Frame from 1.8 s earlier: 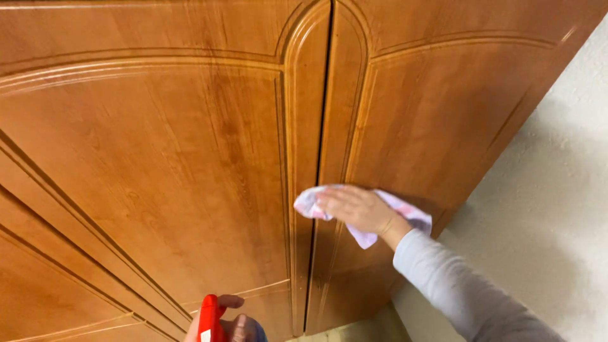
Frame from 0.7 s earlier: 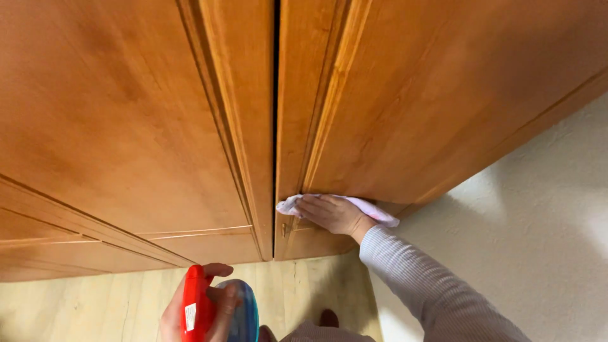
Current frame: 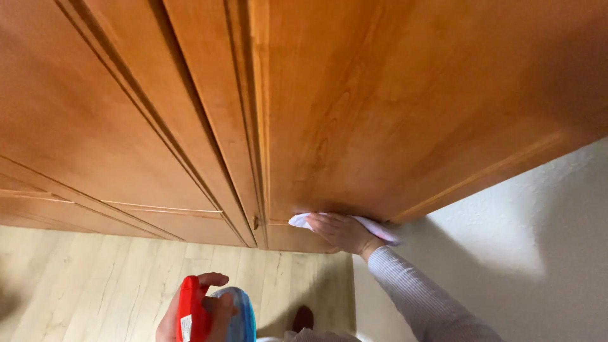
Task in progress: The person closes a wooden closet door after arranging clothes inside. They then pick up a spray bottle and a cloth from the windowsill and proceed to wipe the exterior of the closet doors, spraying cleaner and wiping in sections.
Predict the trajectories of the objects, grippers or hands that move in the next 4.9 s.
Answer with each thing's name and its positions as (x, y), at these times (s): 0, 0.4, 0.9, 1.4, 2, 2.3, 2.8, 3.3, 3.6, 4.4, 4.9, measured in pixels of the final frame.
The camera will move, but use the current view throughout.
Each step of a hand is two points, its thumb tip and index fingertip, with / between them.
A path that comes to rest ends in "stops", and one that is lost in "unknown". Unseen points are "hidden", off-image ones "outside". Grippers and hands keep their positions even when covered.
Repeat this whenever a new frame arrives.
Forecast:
pink and purple patterned cloth: (344, 222) (348, 186) (394, 55) (329, 174) (366, 230) (402, 223) (437, 223) (432, 216) (422, 208) (340, 240) (349, 244)
blue spray bottle with red trigger head: (207, 314) (198, 313) (164, 311) (161, 306) (239, 324) outside outside (295, 336) (296, 337) outside outside
left hand: (225, 295)/(226, 285) (219, 294)/(221, 286) (190, 293)/(192, 290) (186, 294)/(189, 290) (261, 325)/(257, 302) (278, 330)/(276, 320) (309, 337)/(305, 334) (311, 327)/(309, 314) (311, 328)/(304, 327) outside outside
right hand: (325, 229)/(308, 222) (329, 179)/(317, 169) (460, 0)/outside (352, 168)/(364, 144) (367, 229)/(373, 222) (402, 228)/(415, 211) (440, 226)/(442, 206) (439, 217)/(448, 197) (430, 208)/(435, 190) (316, 248)/(298, 241) (351, 242)/(343, 235)

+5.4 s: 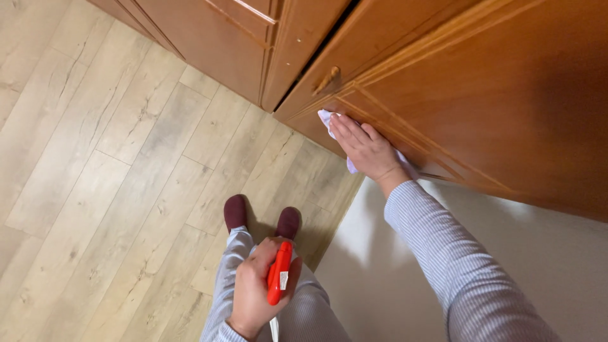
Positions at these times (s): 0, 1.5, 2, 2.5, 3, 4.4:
pink and purple patterned cloth: (361, 147) (330, 130) (350, 143) (378, 151) (388, 160) (460, 66)
blue spray bottle with red trigger head: (278, 276) (272, 261) (264, 261) (264, 254) (268, 297) hidden
left hand: (299, 261)/(293, 254) (289, 246)/(287, 240) (283, 245)/(279, 240) (282, 239)/(278, 233) (289, 270)/(286, 261) unknown
right hand: (346, 140)/(331, 121) (316, 134)/(301, 120) (333, 147)/(321, 136) (370, 163)/(360, 151) (392, 171)/(374, 154) (499, 114)/outside

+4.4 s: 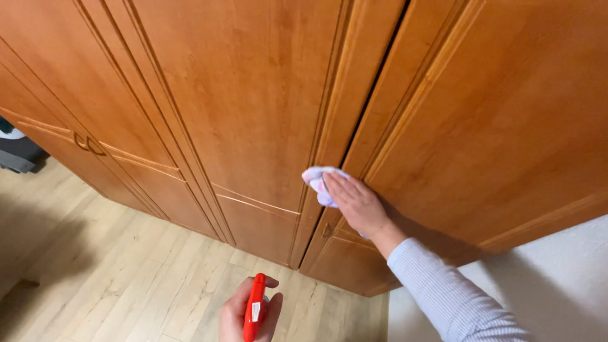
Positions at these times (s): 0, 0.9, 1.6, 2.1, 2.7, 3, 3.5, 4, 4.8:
pink and purple patterned cloth: (333, 190) (321, 161) (323, 175) (332, 120) (250, 106) (222, 139) (263, 88) (175, 65) (244, 59)
blue spray bottle with red trigger head: (256, 309) (215, 283) (220, 194) (233, 144) (168, 136) (121, 122) (100, 113) (103, 116) hidden
left hand: (279, 297)/(277, 292) (239, 274)/(239, 266) (244, 186)/(241, 172) (258, 138)/(239, 143) (193, 132)/(193, 121) (147, 118)/(149, 110) (125, 112)/(127, 104) (128, 115)/(129, 109) unknown
right hand: (343, 196)/(324, 179) (329, 164)/(317, 145) (331, 173)/(323, 168) (353, 122)/(347, 109) (256, 109)/(242, 95) (226, 149)/(215, 135) (276, 95)/(277, 67) (165, 67)/(156, 47) (263, 59)/(257, 28)

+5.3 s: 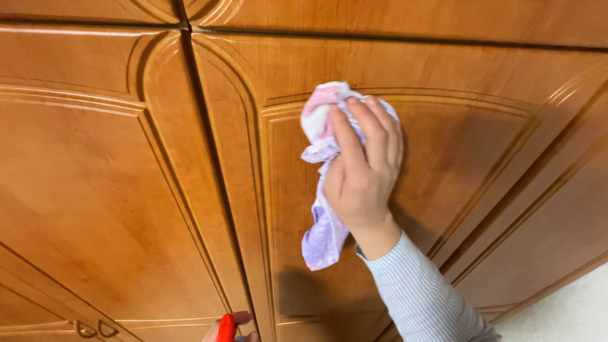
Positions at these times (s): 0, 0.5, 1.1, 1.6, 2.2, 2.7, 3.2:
pink and purple patterned cloth: (333, 161) (297, 197) (317, 267) (330, 292) (358, 308) (405, 313) (436, 319)
blue spray bottle with red trigger head: hidden (224, 341) outside outside outside outside outside
right hand: (354, 146)/(334, 112) (296, 186)/(275, 169) (309, 272)/(300, 262) (323, 300)/(302, 293) (348, 320)/(327, 303) (400, 323)/(377, 303) (423, 327)/(412, 307)

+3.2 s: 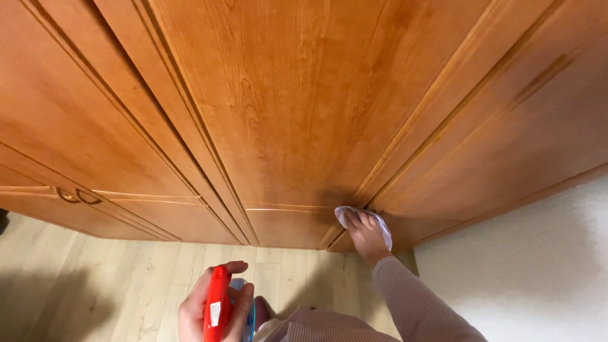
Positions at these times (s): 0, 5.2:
pink and purple patterned cloth: (364, 222) outside
right hand: (351, 229)/(343, 212) outside

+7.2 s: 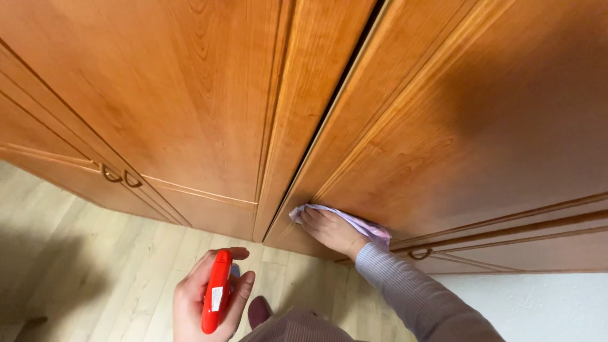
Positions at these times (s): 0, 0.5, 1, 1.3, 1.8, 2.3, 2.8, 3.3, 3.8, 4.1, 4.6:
pink and purple patterned cloth: (342, 219) (312, 222) (345, 234) (361, 238) (380, 261) (412, 288) (450, 296) (463, 304) (473, 308) (463, 307) (436, 331)
blue spray bottle with red trigger head: (219, 291) (231, 292) (237, 292) (251, 294) (295, 308) outside (328, 335) outside outside outside outside
left hand: (252, 275)/(239, 279) (263, 276)/(258, 273) (267, 277)/(261, 279) (280, 283)/(271, 287) (319, 308)/(315, 290) outside/(345, 328) (344, 338)/(336, 326) outside outside outside outside
right hand: (310, 224)/(294, 213) (316, 236)/(298, 216) (344, 241)/(339, 223) (360, 248)/(358, 227) (389, 267)/(387, 238) (432, 294)/(425, 282) (470, 291)/(441, 273) (485, 298)/(461, 280) (497, 304)/(473, 286) (478, 306)/(471, 293) (437, 331)/(429, 311)

